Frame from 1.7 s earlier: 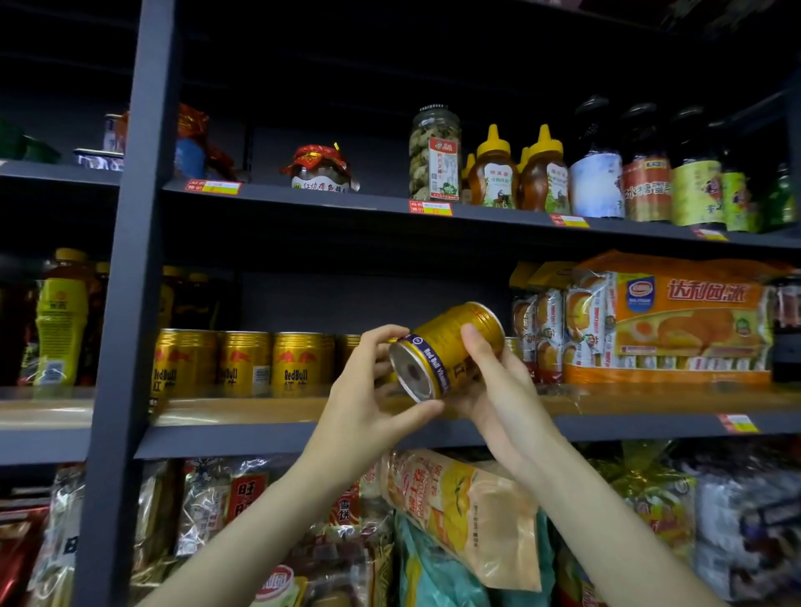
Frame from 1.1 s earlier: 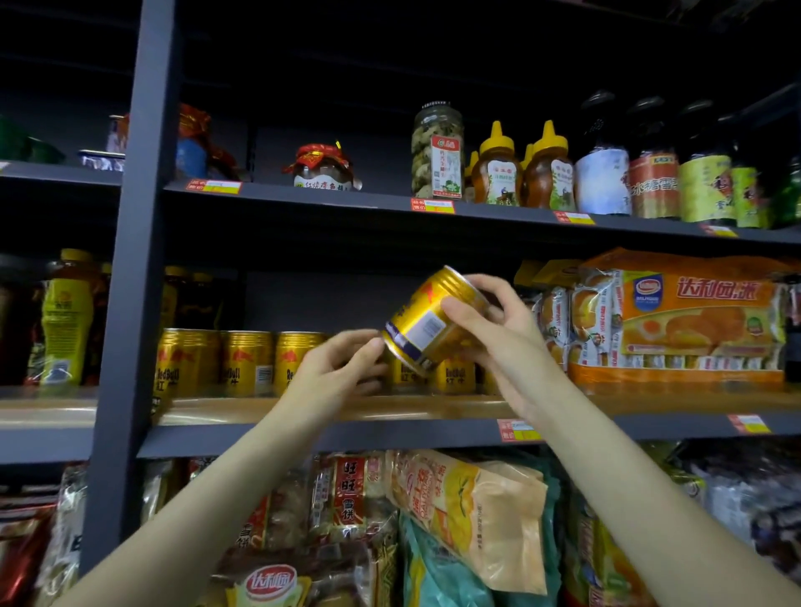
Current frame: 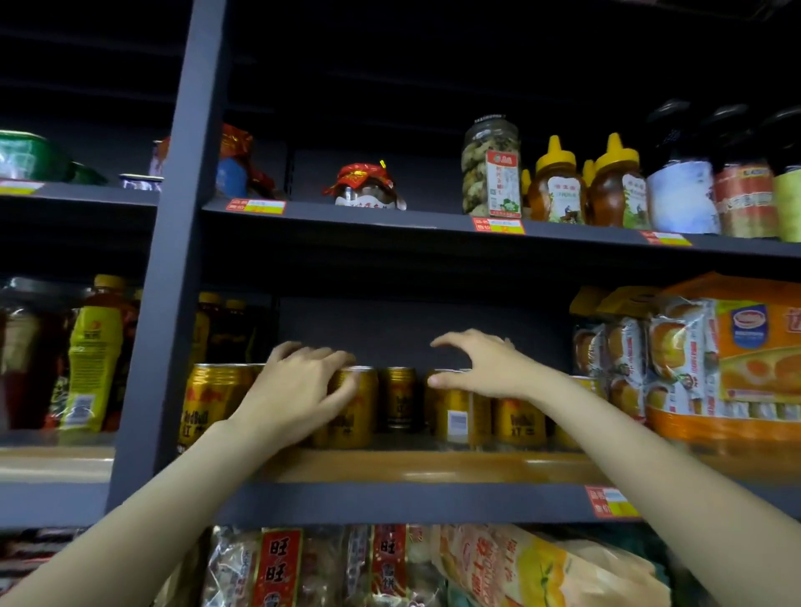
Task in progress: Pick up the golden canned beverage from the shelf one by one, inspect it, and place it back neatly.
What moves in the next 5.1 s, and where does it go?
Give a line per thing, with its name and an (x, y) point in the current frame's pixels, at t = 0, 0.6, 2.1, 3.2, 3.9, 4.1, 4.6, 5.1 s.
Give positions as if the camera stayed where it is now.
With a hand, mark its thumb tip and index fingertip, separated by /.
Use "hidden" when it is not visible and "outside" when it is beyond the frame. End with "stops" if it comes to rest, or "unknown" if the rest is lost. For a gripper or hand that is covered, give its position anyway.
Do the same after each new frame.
golden Red Bull can: (399, 398) (399, 396) (491, 414) (519, 394) (517, 403) (521, 398) (482, 389) (453, 394)
left hand: (359, 373)/(358, 359) (376, 396)/(376, 355) (495, 472)/(456, 318) (514, 463)/(467, 325) (441, 456)/(460, 407) (407, 425)/(430, 380) (369, 396)/(376, 351) (370, 395)/(374, 352)
right hand: (425, 375)/(426, 339) (398, 399)/(376, 365) (531, 401)/(462, 396) (593, 422)/(503, 381) (483, 464)/(524, 325) (489, 448)/(537, 324) (455, 361)/(472, 336) (423, 371)/(447, 343)

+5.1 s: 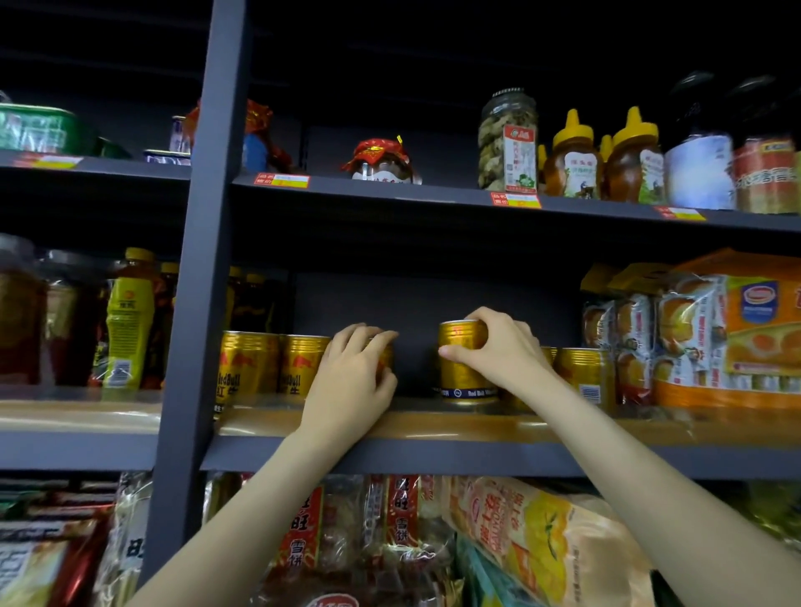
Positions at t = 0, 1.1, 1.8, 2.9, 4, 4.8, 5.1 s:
golden Red Bull can: (467, 362) (487, 377) (480, 376) hidden hidden hidden hidden
golden Red Bull can: (361, 369) (361, 369) (361, 369) (396, 336) (408, 326) (406, 357) (438, 340)
left hand: (388, 363)/(392, 322) (495, 376)/(489, 331) (496, 377)/(481, 332) (315, 353)/(326, 321) (374, 380)/(372, 301) (382, 397)/(373, 313) (335, 370)/(348, 340)
right hand: (439, 341)/(461, 316) (525, 370)/(540, 353) (528, 386)/(527, 335) (391, 321)/(417, 298) (430, 311)/(432, 294) (438, 328)/(426, 337) (404, 381)/(443, 299)

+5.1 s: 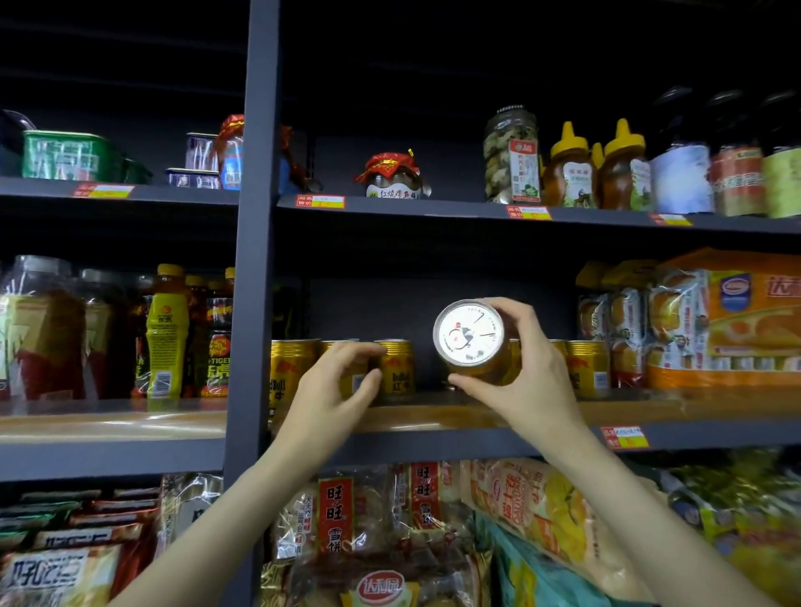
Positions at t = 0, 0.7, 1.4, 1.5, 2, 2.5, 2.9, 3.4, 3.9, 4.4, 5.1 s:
golden Red Bull can: (476, 342) (440, 345) (441, 368) (439, 367) (432, 368) stops
golden Red Bull can: (394, 368) (394, 368) (394, 368) (394, 368) (394, 368) (482, 347) (471, 356) (464, 369) (498, 355) (493, 366) (506, 328)
left hand: (379, 371)/(389, 344) (349, 353)/(350, 342) (349, 354)/(349, 338) (349, 354)/(349, 340) (347, 354)/(349, 343) (406, 356)/(397, 333) (487, 390)/(438, 332) (491, 424)/(437, 303) (503, 412)/(470, 331) (481, 428)/(467, 355) (355, 363)/(360, 335)
right hand: (444, 379)/(479, 306) (415, 342)/(438, 307) (441, 371)/(445, 340) (442, 368)/(444, 342) (377, 365)/(384, 339) (498, 337)/(506, 326) (515, 360)/(499, 349) (485, 357)/(442, 367) (532, 343)/(525, 331) (495, 370)/(497, 338) (522, 309)/(520, 299)

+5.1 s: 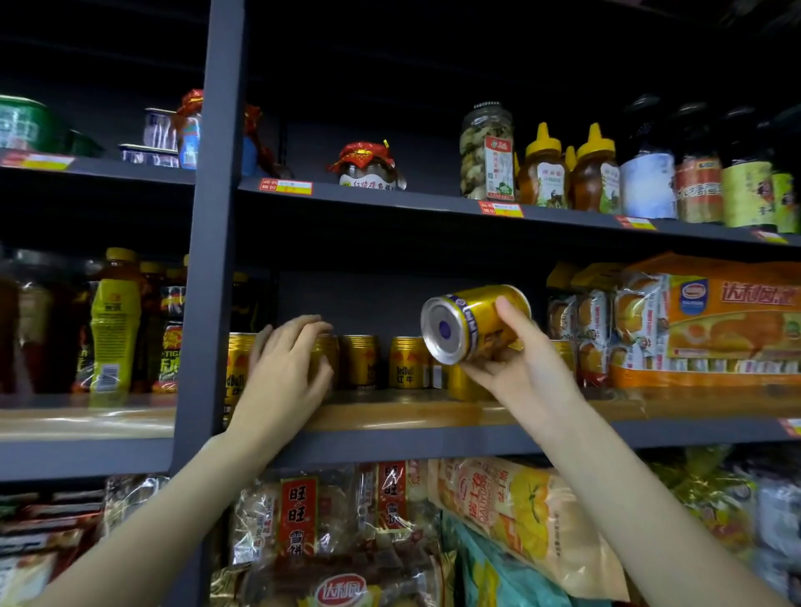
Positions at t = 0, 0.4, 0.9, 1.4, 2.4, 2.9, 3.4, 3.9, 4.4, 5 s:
golden Red Bull can: (476, 324) (411, 357) (417, 366) (410, 365) stops
golden Red Bull can: (359, 362) (359, 362) (359, 362) (359, 362) (443, 346) (468, 337) (457, 340) (444, 332) (437, 332) (544, 440)
left hand: (321, 358)/(327, 329) (324, 351)/(324, 332) (325, 350)/(323, 332) (322, 354)/(323, 339) (446, 392)/(417, 311) (458, 383)/(442, 287) (458, 384)/(424, 304) (429, 377)/(411, 303) (404, 366)/(389, 334) (527, 521)/(507, 442)
right hand: (492, 305)/(492, 296) (386, 350)/(402, 321) (406, 379)/(412, 331) (370, 368)/(365, 324) (467, 339)/(455, 322) (506, 334)/(441, 325) (490, 339)/(465, 307) (481, 329)/(453, 301) (453, 346)/(452, 290) (556, 477)/(556, 369)

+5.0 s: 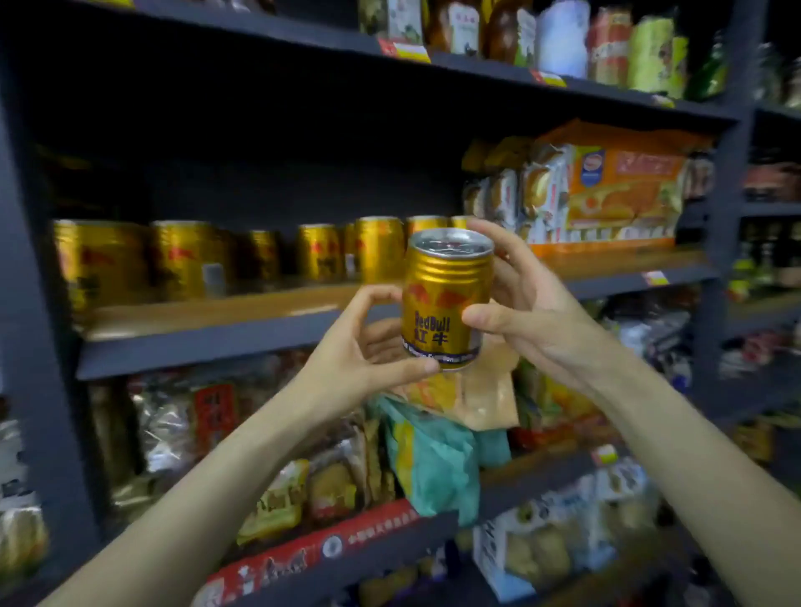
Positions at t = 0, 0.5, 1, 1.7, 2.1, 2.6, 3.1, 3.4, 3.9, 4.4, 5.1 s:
golden Red Bull can: (447, 298) outside outside outside outside hidden hidden hidden hidden hidden hidden
golden Red Bull can: (262, 257) (262, 257) (262, 257) (262, 257) (262, 257) (262, 257) (262, 257) (250, 253) (279, 191) (294, 175) (285, 181)
right hand: (455, 324)/(460, 228) outside/(766, 593) outside outside (663, 537)/(634, 477) (364, 244)/(357, 185) (254, 257)/(222, 204) (260, 262)/(231, 231) (275, 208)/(259, 146) (326, 178)/(317, 146) (329, 161)/(296, 171)

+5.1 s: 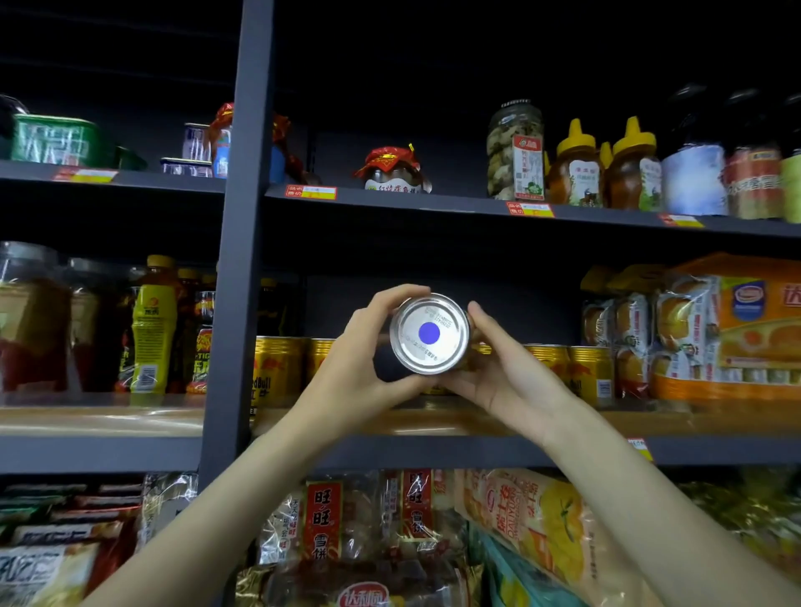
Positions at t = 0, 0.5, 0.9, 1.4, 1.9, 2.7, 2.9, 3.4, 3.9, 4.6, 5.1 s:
golden Red Bull can: (431, 334) (425, 324) (437, 316) (440, 337) (437, 369) (428, 381) (428, 381) (428, 381) hidden hidden hidden
golden Red Bull can: (322, 363) (322, 363) (322, 363) (322, 363) (322, 363) (322, 363) (326, 367) (365, 377) (393, 342) (396, 338) (392, 331)
left hand: (449, 379)/(431, 289) (383, 329)/(391, 314) (390, 346)/(406, 320) (427, 381)/(417, 299) (360, 349)/(365, 316) (338, 363)/(338, 322) (338, 363)/(314, 312) (332, 372)/(337, 327) (415, 394)/(387, 314) (418, 387)/(399, 289) (385, 354)/(395, 345)
right hand: (463, 308)/(434, 315) (447, 344)/(452, 295) (418, 349)/(463, 265) (462, 297)/(453, 312) (407, 352)/(436, 339) (403, 363)/(399, 312) (337, 378)/(328, 330) (368, 377)/(377, 343) (431, 328)/(442, 316) (455, 302)/(436, 311) (441, 324)/(445, 293)

